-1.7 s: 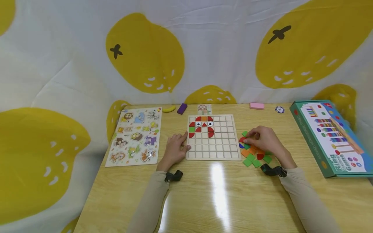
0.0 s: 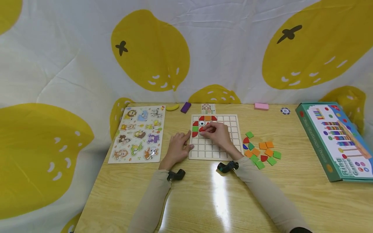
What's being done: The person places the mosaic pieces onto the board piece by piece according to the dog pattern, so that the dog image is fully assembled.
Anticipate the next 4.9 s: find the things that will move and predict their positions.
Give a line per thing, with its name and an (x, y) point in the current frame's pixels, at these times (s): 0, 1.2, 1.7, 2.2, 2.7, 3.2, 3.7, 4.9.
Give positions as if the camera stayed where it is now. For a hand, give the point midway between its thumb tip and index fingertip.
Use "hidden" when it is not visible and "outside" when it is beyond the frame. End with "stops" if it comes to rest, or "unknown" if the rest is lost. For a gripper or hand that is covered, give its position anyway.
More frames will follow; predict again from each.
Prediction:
orange square tile: (270, 144) (270, 144) (270, 144) (269, 145) (268, 145) (230, 130) (208, 135) (208, 134)
right hand: (202, 132) (201, 135) (203, 135) (261, 140) (268, 142) (233, 126) (210, 132) (254, 135)

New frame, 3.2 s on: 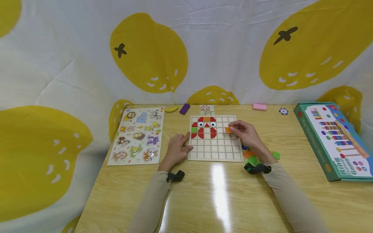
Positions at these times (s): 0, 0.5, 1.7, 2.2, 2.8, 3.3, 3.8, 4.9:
orange square tile: (228, 130) (207, 135) stops
green square tile: (248, 135) (248, 135) (250, 135) (225, 134) (208, 141) stops
green square tile: (253, 159) (253, 159) (253, 159) hidden hidden hidden (253, 159) (212, 144)
right hand: (231, 127) (209, 133) (252, 136) (225, 135) (208, 142) (231, 142) (255, 160) (213, 146)

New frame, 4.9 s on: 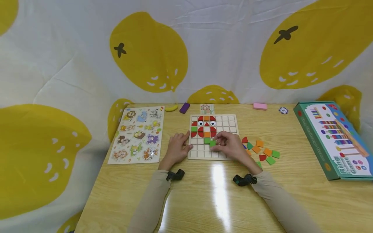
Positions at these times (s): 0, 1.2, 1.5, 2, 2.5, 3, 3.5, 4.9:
green square tile: hidden (248, 164) (249, 160) (214, 148) (208, 153) stops
orange square tile: (260, 143) (260, 143) (260, 143) (260, 143) (260, 143) (260, 143) (261, 145) (214, 141)
right hand: (213, 146) (249, 165) (251, 160) (216, 149) (207, 156) (222, 150) (263, 146) (219, 141)

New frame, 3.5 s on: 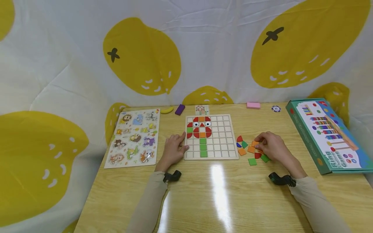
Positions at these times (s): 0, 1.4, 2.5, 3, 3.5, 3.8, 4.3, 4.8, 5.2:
orange square tile: (255, 143) (209, 141) stops
orange square tile: (251, 149) (251, 149) (224, 135) (210, 147) stops
orange square tile: (242, 151) (242, 151) (242, 151) (242, 151) (242, 151) (242, 151) (247, 143) (219, 139) (216, 140)
right hand: (257, 144) (214, 141) (226, 137) (209, 149) (217, 147) (242, 152) (244, 145) (218, 140) (216, 141)

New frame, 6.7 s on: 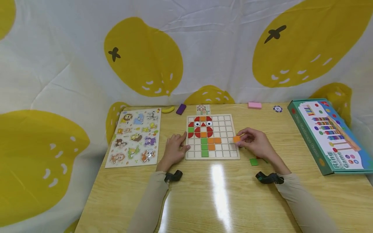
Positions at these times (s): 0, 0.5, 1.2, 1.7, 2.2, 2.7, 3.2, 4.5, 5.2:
orange square tile: (237, 138) (218, 146) stops
teal quarter-circle tile: hidden hidden (245, 145) (251, 142) (227, 136) (223, 140) stops
green square tile: (271, 152) (271, 152) (271, 152) (271, 152) (271, 152) (271, 152) hidden (225, 146) (225, 146)
right hand: (238, 141) (219, 148) (247, 145) (250, 143) (228, 137) (225, 142) (265, 146) (225, 147) (248, 149)

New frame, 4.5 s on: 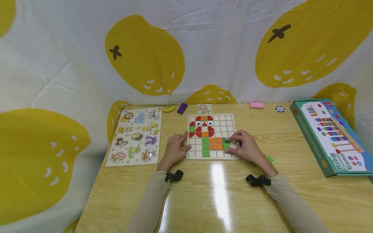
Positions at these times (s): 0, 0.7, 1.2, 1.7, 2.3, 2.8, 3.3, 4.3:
green square tile: (255, 162) (255, 162) (254, 159) (236, 147) (227, 153) stops
red quarter-circle tile: (243, 139) (243, 139) (243, 139) (243, 139) (243, 139) (243, 139) (246, 138) (218, 123)
right hand: (227, 148) (250, 149) (254, 161) (238, 149) (229, 155) (251, 137) (247, 139) (218, 124)

